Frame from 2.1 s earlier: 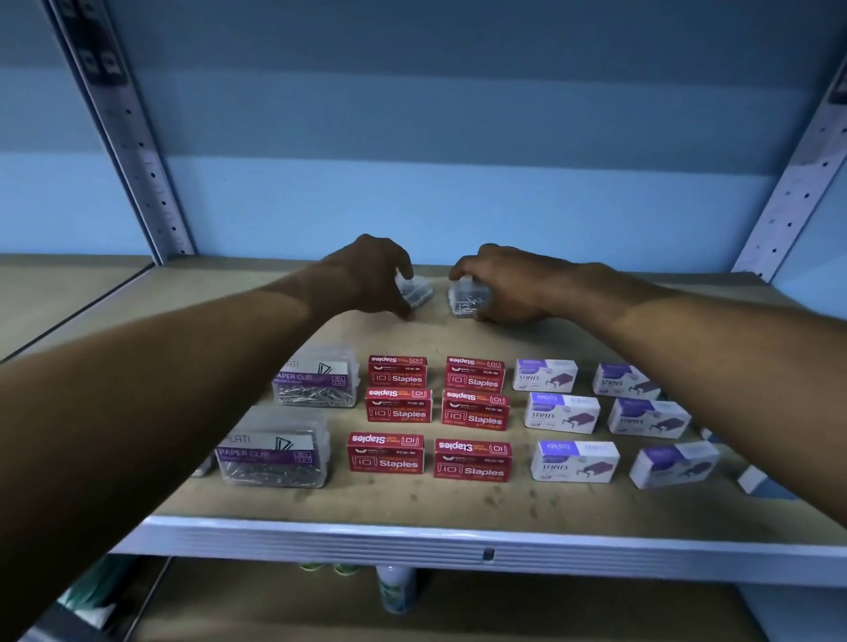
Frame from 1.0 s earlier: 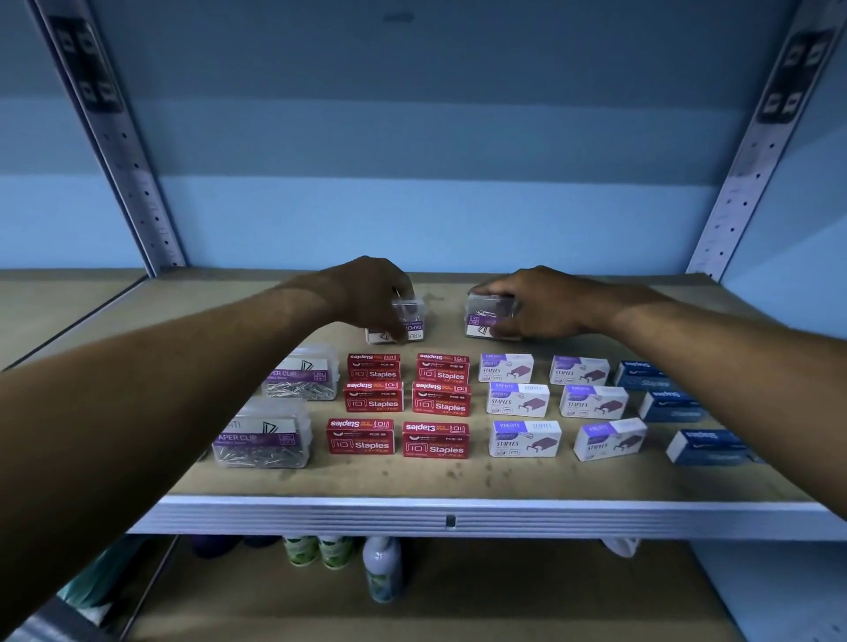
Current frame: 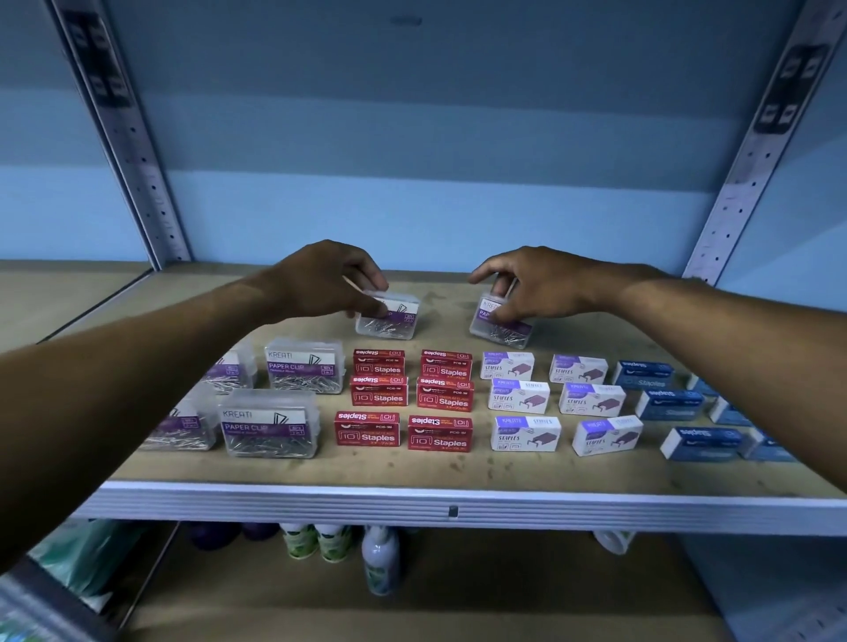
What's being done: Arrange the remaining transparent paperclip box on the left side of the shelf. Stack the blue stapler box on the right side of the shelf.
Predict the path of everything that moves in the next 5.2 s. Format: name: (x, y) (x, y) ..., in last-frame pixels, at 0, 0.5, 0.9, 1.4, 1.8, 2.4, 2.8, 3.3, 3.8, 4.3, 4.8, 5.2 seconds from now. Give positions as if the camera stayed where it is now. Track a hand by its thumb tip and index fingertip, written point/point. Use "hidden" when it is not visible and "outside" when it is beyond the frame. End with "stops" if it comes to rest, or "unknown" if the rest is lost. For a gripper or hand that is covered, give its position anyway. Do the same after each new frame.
clear paperclip box: (388, 316) (384, 319) (356, 302) (244, 297) (238, 325) (245, 326) (245, 326) (245, 326) hidden hidden hidden hidden
clear paperclip box: (502, 320) (501, 323) (452, 313) (337, 301) (321, 322) stops
blue staples box: (765, 447) (765, 447) (765, 447) (765, 447) (765, 447) (765, 447) (765, 447) (765, 447) (773, 443) (774, 446) (793, 456) (793, 456)
left hand: (387, 310)/(384, 291) (398, 318)/(394, 297) (368, 301)/(365, 283) (255, 293)/(264, 269) (250, 320)/(262, 300) (327, 278)/(326, 246) (551, 351)/(552, 295) (729, 429)/(741, 396) (737, 458)/(745, 426) (741, 457)/(763, 424) (756, 407)/(757, 390) (689, 400)/(721, 385)
right hand: (490, 315)/(470, 280) (485, 318)/(476, 298) (440, 311)/(440, 293) (329, 294)/(323, 275) (307, 320)/(303, 300) (349, 275)/(354, 254) (568, 304)/(556, 276) (804, 394)/(780, 373) (779, 449)/(748, 427) (769, 454)/(737, 423) (820, 417)/(770, 393) (746, 410)/(717, 388)

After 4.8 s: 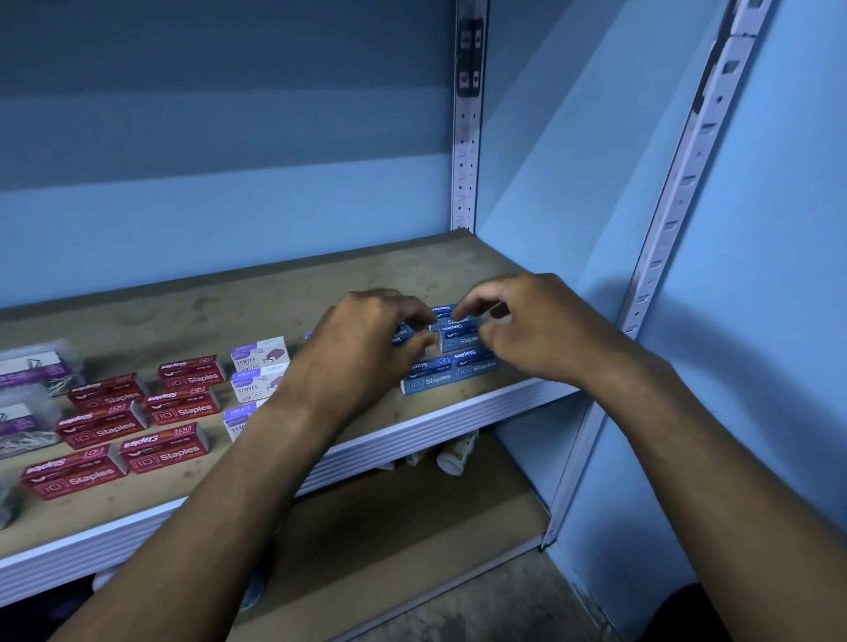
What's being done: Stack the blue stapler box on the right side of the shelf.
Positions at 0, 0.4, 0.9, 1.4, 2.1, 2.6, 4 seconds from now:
blue staples box: (402, 336) (408, 344) (423, 338) (426, 355) stops
blue staples box: (461, 338) (460, 337) (466, 331) (467, 350) stops
left hand: (435, 334)/(439, 320) (405, 341)/(429, 321) (422, 335)/(444, 313) (425, 347)/(441, 343) (451, 372)/(443, 343) (464, 361)/(444, 331) (403, 310)/(411, 304)
right hand: (484, 328)/(453, 319) (458, 335)/(435, 323) (465, 326)/(441, 314) (473, 335)/(447, 339) (468, 369)/(448, 346) (467, 354)/(445, 329) (461, 308)/(431, 300)

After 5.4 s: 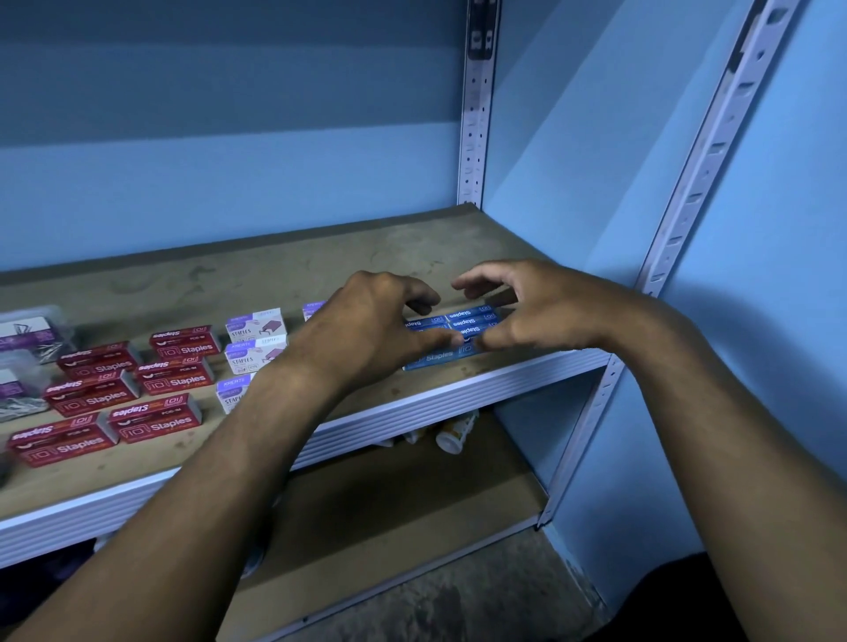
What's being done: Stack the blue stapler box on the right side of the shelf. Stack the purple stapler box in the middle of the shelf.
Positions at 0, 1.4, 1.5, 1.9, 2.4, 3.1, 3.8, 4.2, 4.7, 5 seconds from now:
purple and white staples box: (234, 393) (234, 393) (234, 393) (234, 393) (234, 393) (234, 393) (249, 395) (272, 391) (284, 386) (280, 390)
purple and white staples box: (354, 366) (354, 366) (354, 366) (354, 366) (354, 366) (354, 366) (346, 368) (345, 373) stops
purple and white staples box: (254, 355) (254, 355) (254, 355) (262, 353) (259, 356) (265, 368) (263, 372) (277, 369) (284, 367) (274, 369)
purple and white staples box: (311, 338) (311, 338) (311, 338) (316, 341) (309, 346) (315, 355) (325, 354) (329, 357) (327, 358) (338, 354)
left hand: (459, 336)/(441, 296) (254, 347)/(272, 323) (262, 349)/(279, 325) (271, 346)/(287, 324) (263, 343)/(286, 324) (291, 372)/(299, 342) (282, 393)/(281, 363) (296, 385)/(296, 359) (303, 388)/(304, 355) (281, 321)/(282, 279)
right hand: (475, 344)/(448, 287) (335, 315)/(306, 298) (330, 321)/(299, 306) (327, 340)/(303, 327) (321, 340)/(295, 331) (327, 334)/(294, 343) (325, 382)/(309, 358) (323, 388)/(307, 361) (311, 396)/(288, 338) (330, 313)/(286, 282)

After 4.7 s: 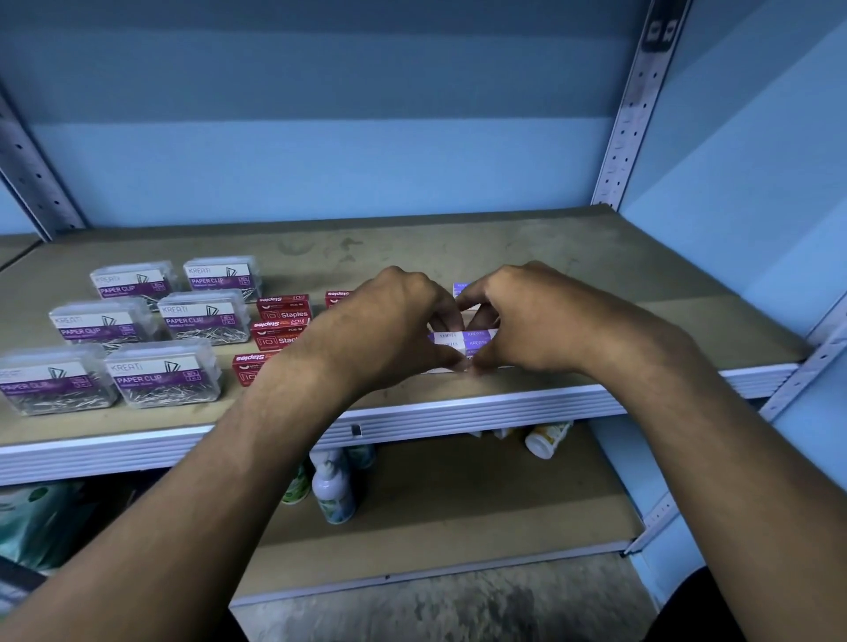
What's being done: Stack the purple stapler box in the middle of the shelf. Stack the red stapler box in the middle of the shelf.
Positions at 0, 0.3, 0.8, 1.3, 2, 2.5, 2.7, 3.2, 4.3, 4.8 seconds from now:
purple and white staples box: (419, 291) (419, 291) (421, 294) (428, 290) (443, 317) (442, 327) (444, 330) (441, 329) (431, 335) (431, 335)
purple and white staples box: (462, 291) (462, 291) (472, 294) (470, 292) (484, 316) (485, 326) (485, 326) (484, 326) (480, 327) hidden
left hand: (464, 361)/(465, 331) (456, 296)/(458, 257) (426, 291)/(439, 273) (423, 290)/(445, 259) (427, 316)/(463, 291) (430, 319)/(465, 309) (462, 321)/(464, 293) (459, 366)/(457, 305) (359, 294)/(361, 245) (278, 320)/(291, 296)
right hand: (467, 370)/(446, 313) (495, 294)/(457, 260) (477, 292)/(448, 272) (489, 283)/(459, 281) (500, 305)/(466, 303) (501, 305)/(462, 318) (498, 308)/(459, 306) (480, 362)/(459, 327) (396, 282)/(375, 243) (330, 307)/(315, 283)

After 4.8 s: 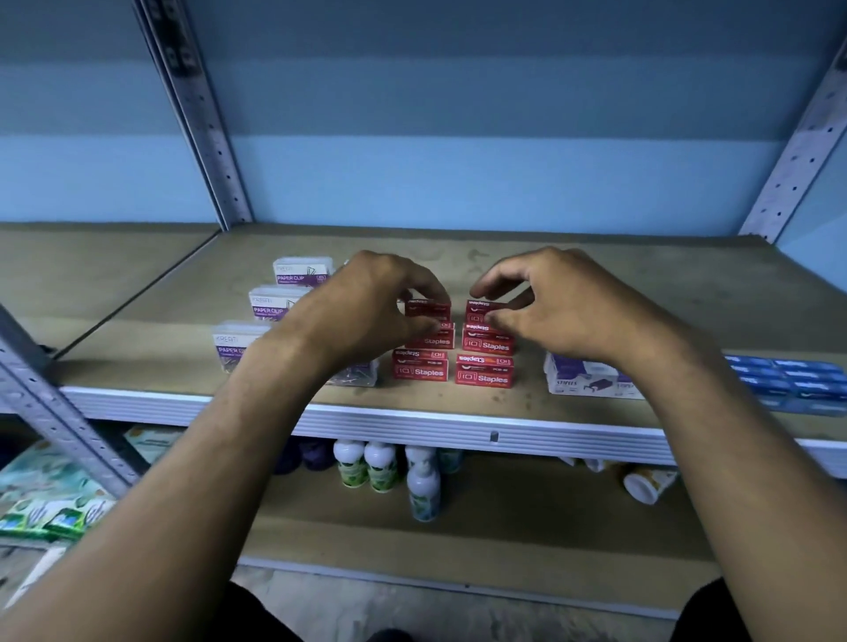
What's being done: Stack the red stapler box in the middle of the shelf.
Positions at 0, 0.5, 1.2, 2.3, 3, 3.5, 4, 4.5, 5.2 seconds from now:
red staples box: (431, 336) (435, 336) (429, 347) (435, 354) stops
red staples box: (487, 340) (485, 339) (482, 351) stops
red staples box: (427, 311) (427, 311) (427, 311) (427, 311) (427, 311) (427, 311) (435, 313) (437, 318) (440, 342)
red staples box: (484, 312) (484, 312) (484, 312) (484, 312) (484, 312) (484, 312) (486, 315) (485, 321) (483, 343)
left hand: (436, 323)/(447, 302) (434, 326)/(455, 317) (430, 335)/(454, 328) (442, 368)/(453, 345) (460, 361)/(464, 322) (448, 308)/(458, 281) (440, 302)/(459, 295) (432, 308)/(472, 272) (433, 327)/(466, 314)
right hand: (484, 317)/(470, 292) (490, 332)/(467, 321) (484, 340)/(459, 337) (477, 375)/(468, 351) (474, 356)/(468, 329) (485, 315)/(473, 281) (499, 304)/(477, 300) (493, 309)/(475, 300) (489, 336)/(469, 334)

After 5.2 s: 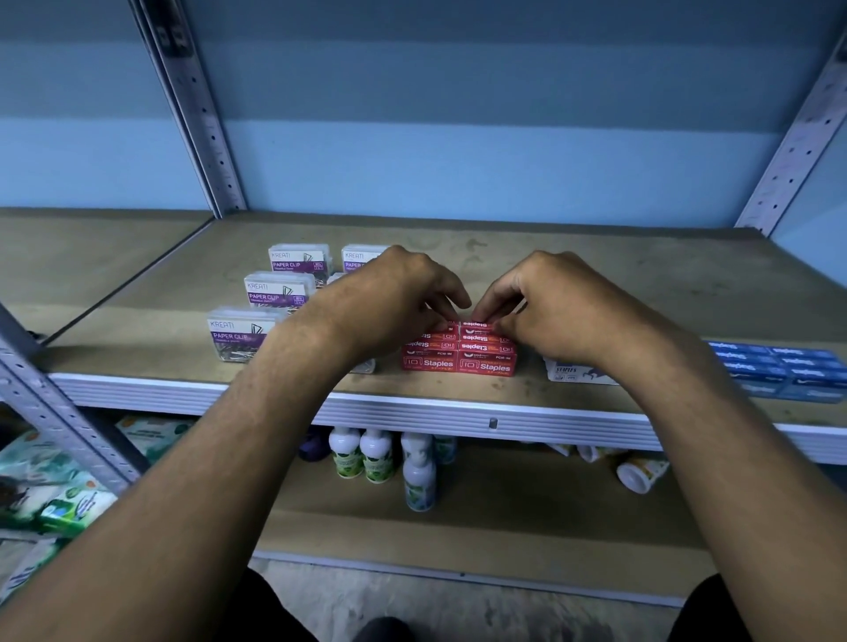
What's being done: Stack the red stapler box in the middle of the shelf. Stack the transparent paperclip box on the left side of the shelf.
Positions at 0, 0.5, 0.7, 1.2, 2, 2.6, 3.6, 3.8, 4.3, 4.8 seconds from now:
clear paperclip box: (279, 291) (279, 291) (279, 291) (280, 292) (282, 293) (283, 293) (283, 316) (285, 315) (272, 310) (271, 311)
clear paperclip box: hidden hidden hidden (364, 289) (355, 294) (353, 294) (342, 309) stops
clear paperclip box: (363, 364) (363, 364) (363, 364) (363, 364) (363, 364) (363, 364) (363, 364) (363, 364) (358, 348) (361, 347)
left hand: (432, 314)/(465, 301) (460, 358)/(472, 308) (441, 358)/(473, 294) (390, 299)/(400, 243) (283, 280)/(301, 258) (283, 281)/(306, 258) (275, 294)/(309, 284) (276, 295)/(306, 264) (274, 345)/(297, 282) (274, 345)/(298, 286)
right hand: (488, 322)/(469, 320) (467, 378)/(458, 323) (471, 369)/(459, 329) (412, 305)/(407, 264) (357, 293)/(342, 259) (357, 290)/(331, 266) (354, 301)/(327, 293) (337, 297)/(324, 282) (326, 353)/(318, 288) (332, 347)/(318, 284)

